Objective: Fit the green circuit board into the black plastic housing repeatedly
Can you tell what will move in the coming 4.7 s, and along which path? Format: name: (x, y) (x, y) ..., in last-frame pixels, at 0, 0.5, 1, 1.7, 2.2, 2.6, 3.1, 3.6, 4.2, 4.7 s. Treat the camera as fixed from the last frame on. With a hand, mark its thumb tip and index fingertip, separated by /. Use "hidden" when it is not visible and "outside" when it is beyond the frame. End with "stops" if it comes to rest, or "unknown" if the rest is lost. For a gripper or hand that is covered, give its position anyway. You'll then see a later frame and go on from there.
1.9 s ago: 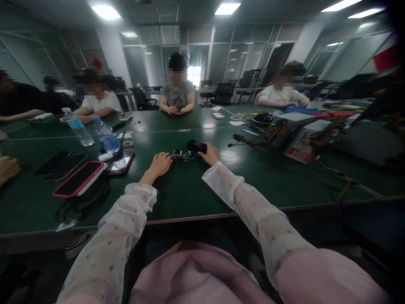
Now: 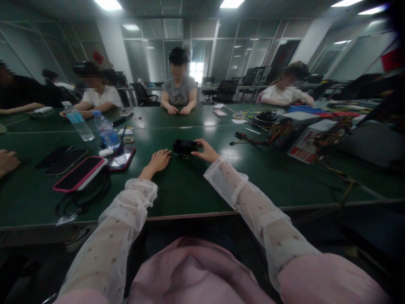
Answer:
black plastic housing: (186, 147) (187, 153) (187, 152) (186, 153) (185, 152) (183, 154) (183, 153) (187, 143) (200, 144) (199, 146)
right hand: (192, 154)/(194, 143) (190, 160)/(192, 146) (191, 157)/(192, 146) (189, 158)/(189, 148) (189, 158)/(188, 148) (187, 158)/(187, 148) (187, 159)/(187, 148) (190, 149)/(194, 140) (201, 149)/(206, 142) (199, 147)/(207, 140)

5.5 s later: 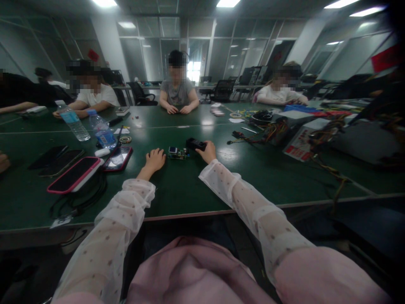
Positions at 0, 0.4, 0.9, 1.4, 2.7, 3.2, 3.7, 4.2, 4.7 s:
black plastic housing: (196, 145) (196, 145) (196, 145) (196, 145) (182, 149) (181, 152) stops
right hand: (195, 148)/(203, 143) (197, 149)/(203, 142) (197, 150)/(203, 143) (197, 150)/(204, 142) (185, 154)/(187, 144) (185, 150)/(187, 143) (186, 148)/(186, 145) (183, 158)/(186, 147) (184, 159)/(185, 147)

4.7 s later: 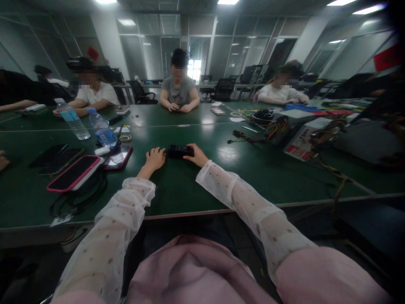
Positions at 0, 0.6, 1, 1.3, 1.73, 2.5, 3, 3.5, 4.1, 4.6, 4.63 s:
black plastic housing: (181, 151) (181, 151) (182, 150) (183, 145) (200, 139) (201, 143) (201, 143) (201, 143) (198, 138) (184, 145) (184, 145)
right hand: (184, 158)/(186, 146) (184, 158)/(186, 146) (184, 157)/(187, 146) (185, 152)/(190, 142) (200, 145)/(207, 138) (201, 143)/(210, 138) (201, 146)/(208, 141) (202, 148)/(209, 141) (199, 144)/(206, 137) (186, 150)/(190, 140) (186, 150)/(190, 140)

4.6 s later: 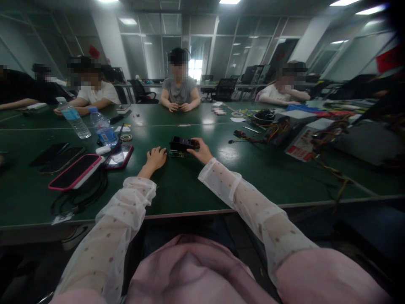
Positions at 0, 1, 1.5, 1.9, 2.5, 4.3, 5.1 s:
black plastic housing: (185, 144) (182, 150) (181, 145) (182, 145) (183, 140) (198, 134) (197, 134)
left hand: (166, 154)/(166, 149) (166, 154)/(165, 149) (166, 146)/(166, 145) (169, 140)/(167, 140) stops
right hand: (187, 150)/(191, 140) (185, 156)/(187, 146) (185, 151)/(186, 141) (185, 148)/(185, 138) (187, 144)/(186, 134) (198, 138)/(204, 132) (196, 137)/(202, 131)

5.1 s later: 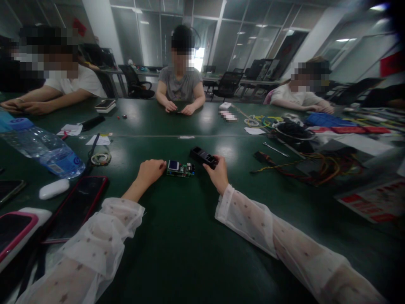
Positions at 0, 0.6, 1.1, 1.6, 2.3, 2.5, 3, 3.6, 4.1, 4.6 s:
black plastic housing: (204, 158) (190, 160) (185, 165) (184, 169) stops
right hand: (204, 163)/(212, 154) (195, 168)/(200, 155) (191, 173)/(195, 158) (189, 178)/(192, 159) (189, 178)/(191, 163) (189, 178)/(191, 164) (189, 178)/(191, 165) (189, 177)/(190, 165) (189, 177)/(191, 161) (190, 177)/(190, 161)

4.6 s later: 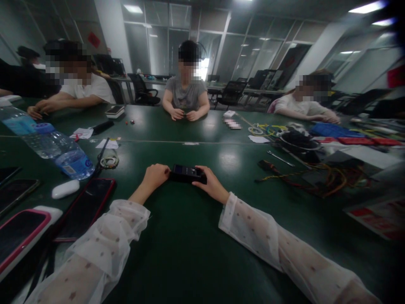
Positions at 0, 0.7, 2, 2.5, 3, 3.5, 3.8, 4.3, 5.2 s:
black plastic housing: (188, 175) (189, 174) (188, 174) (188, 175) (188, 174) (198, 162) (208, 162) stops
right hand: (194, 183)/(195, 168) (194, 183)/(195, 168) (194, 183)/(196, 167) (194, 183)/(196, 168) (194, 182)/(196, 169) (202, 171)/(209, 160) (209, 168)/(217, 161) (209, 170)/(218, 162) (195, 180)/(192, 171)

